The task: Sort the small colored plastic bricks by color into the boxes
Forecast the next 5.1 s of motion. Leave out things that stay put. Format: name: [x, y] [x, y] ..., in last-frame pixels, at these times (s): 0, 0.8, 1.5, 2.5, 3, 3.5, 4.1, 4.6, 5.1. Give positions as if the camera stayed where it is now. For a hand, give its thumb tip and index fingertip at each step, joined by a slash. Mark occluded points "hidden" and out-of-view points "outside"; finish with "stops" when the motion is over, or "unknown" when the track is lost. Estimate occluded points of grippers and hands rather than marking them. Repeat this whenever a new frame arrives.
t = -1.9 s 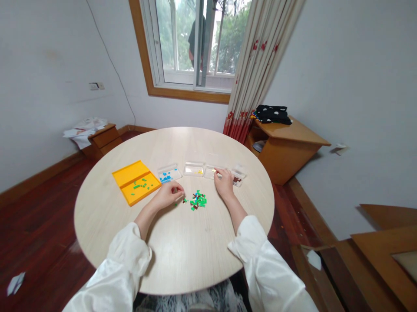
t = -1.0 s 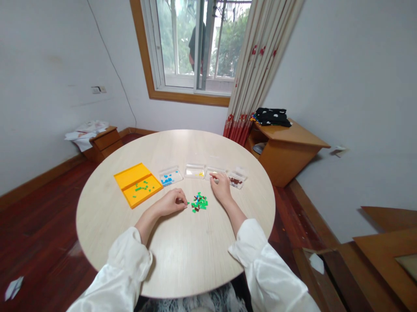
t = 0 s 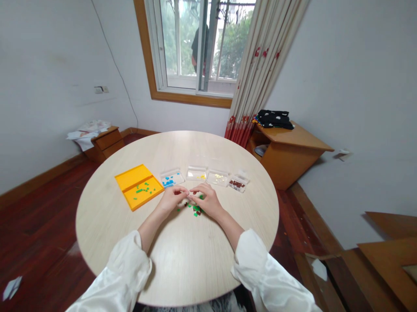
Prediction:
small cream brick: [188, 192] [214, 177] hidden hidden hidden hidden hidden hidden hidden
small cream brick: hidden hidden [198, 202] [198, 202] [191, 194] [191, 195] [195, 192] [216, 178] hidden
left hand: [190, 193]/[188, 196] [194, 201]/[197, 202] [196, 204]/[200, 208] [195, 201]/[197, 205] [190, 194]/[190, 196] [191, 196]/[191, 198] [187, 193]/[188, 196] [183, 192]/[181, 200] [184, 194]/[183, 202]
right hand: [188, 195]/[188, 194] [214, 178]/[212, 179] [217, 177]/[214, 175] [211, 180]/[207, 180] [195, 198]/[192, 196] [191, 199]/[191, 197] [195, 194]/[193, 193] [217, 179]/[214, 177] [215, 181]/[212, 177]

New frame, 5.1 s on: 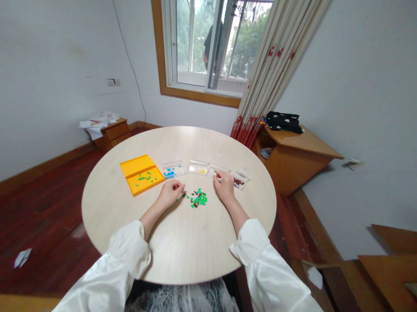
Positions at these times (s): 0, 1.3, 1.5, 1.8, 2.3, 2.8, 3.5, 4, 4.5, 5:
small cream brick: hidden hidden hidden [192, 196] [199, 189] [223, 173] [220, 173] hidden hidden hidden
left hand: [184, 185]/[182, 193] [185, 187]/[185, 192] [185, 187]/[185, 191] [185, 187]/[185, 192] [185, 188]/[185, 192] [188, 192]/[191, 193] [196, 199]/[204, 197] [193, 198]/[197, 199] [191, 198]/[195, 200] [188, 197]/[193, 199]
right hand: [216, 176]/[212, 172] [196, 199]/[192, 198] [197, 199]/[192, 198] [195, 199]/[191, 199] [199, 189]/[198, 191] [224, 175]/[221, 174] [221, 176]/[217, 174] [218, 178]/[214, 177] [196, 200]/[195, 199] [196, 198]/[195, 199]

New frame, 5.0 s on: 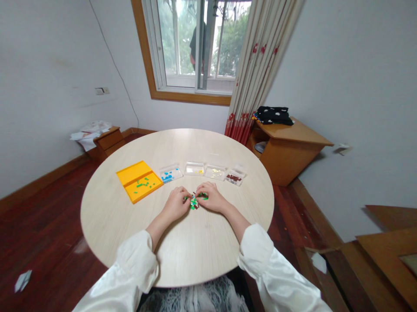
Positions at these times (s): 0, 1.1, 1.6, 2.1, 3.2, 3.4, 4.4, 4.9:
small cream brick: hidden hidden hidden [192, 198] [192, 195] [193, 195] [218, 172] hidden
left hand: [187, 199]/[192, 201] [190, 199]/[191, 200] [187, 198]/[191, 200] [189, 199]/[191, 199] [186, 197]/[188, 198] [186, 197]/[188, 197] [183, 189]/[182, 196] [183, 193]/[185, 193]
right hand: [196, 199]/[195, 200] [195, 200]/[193, 199] [194, 199]/[192, 200] [193, 201]/[191, 200] [192, 196]/[192, 197] [192, 196]/[192, 197] [219, 174]/[215, 172] [206, 186]/[202, 187]

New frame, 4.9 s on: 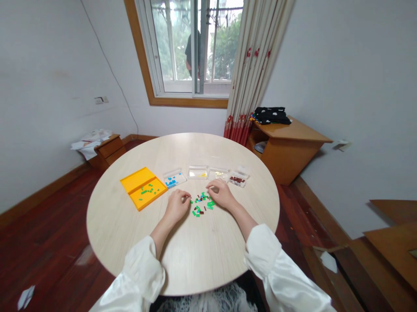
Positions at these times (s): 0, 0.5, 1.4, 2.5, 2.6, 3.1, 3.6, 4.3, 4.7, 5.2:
small green brick: hidden hidden hidden hidden hidden hidden hidden [206, 189] [194, 196] [194, 197]
right hand: [210, 189]/[206, 190] [211, 197]/[205, 200] [211, 197]/[205, 199] [208, 196]/[200, 196] [208, 196]/[201, 195] [204, 197]/[201, 194] [207, 195]/[202, 194] [207, 189]/[205, 191] [196, 197]/[192, 198] [196, 198]/[193, 198]

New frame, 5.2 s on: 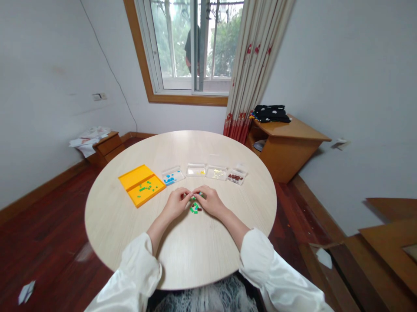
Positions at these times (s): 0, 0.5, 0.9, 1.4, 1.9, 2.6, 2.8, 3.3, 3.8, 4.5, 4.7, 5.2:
small green brick: [192, 194] [187, 193] [145, 183] [140, 185] hidden hidden hidden hidden hidden hidden hidden hidden
small green brick: hidden hidden hidden hidden hidden hidden hidden [188, 192] [189, 191] [182, 185] [158, 179] [147, 180]
left hand: [192, 194]/[192, 199] [187, 192]/[188, 196] [144, 182]/[146, 186] [138, 184]/[140, 189] [138, 182]/[140, 187] [178, 188]/[174, 197] [191, 194]/[188, 201] [188, 192]/[186, 200] [189, 194]/[191, 195] [182, 187]/[183, 188] [158, 179]/[159, 183] [146, 178]/[145, 189]
right hand: [194, 195]/[191, 196] [191, 196]/[186, 193] [210, 191]/[202, 185] [209, 191]/[202, 190] [208, 190]/[203, 190] [204, 192]/[200, 193] [205, 192]/[201, 193] [205, 194]/[201, 194] [202, 192]/[198, 191] [203, 189]/[199, 188] [200, 196]/[196, 196] [199, 197]/[198, 200]

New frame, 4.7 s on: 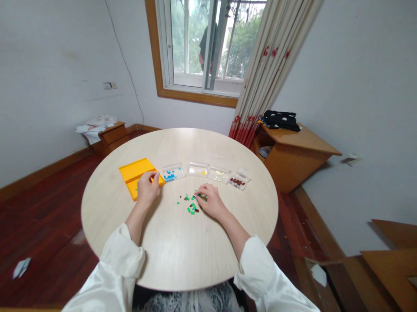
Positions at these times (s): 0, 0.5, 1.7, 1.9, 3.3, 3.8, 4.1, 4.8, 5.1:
small green brick: [158, 174] [147, 174] hidden hidden hidden hidden hidden hidden hidden
small blue brick: hidden hidden [198, 196] [198, 196] [200, 187] [195, 189] [195, 188] [170, 173] [170, 173]
left hand: [158, 175]/[158, 178] [147, 172]/[144, 182] [180, 180]/[180, 184] [172, 176]/[173, 177] [187, 183]/[186, 189] [196, 190]/[197, 193] [195, 189]/[194, 192] [171, 173]/[171, 174] [169, 172]/[169, 173]
right hand: [199, 196]/[195, 196] [198, 197]/[197, 200] [200, 190]/[197, 191] [200, 192]/[198, 193] [201, 187]/[199, 189] [197, 189]/[195, 192] stops

